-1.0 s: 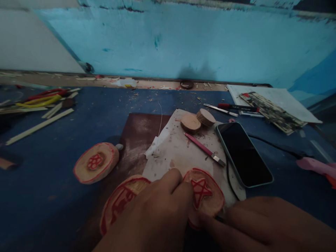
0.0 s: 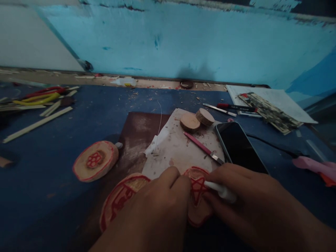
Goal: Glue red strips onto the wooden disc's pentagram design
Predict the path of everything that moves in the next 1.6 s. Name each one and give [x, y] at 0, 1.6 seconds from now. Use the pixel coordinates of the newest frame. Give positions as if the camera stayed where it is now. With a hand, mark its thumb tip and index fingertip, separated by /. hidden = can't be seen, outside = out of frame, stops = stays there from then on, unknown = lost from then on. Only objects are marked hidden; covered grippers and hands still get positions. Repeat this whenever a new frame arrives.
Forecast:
right hand: [214, 190]/[216, 201] [218, 196]/[216, 204]

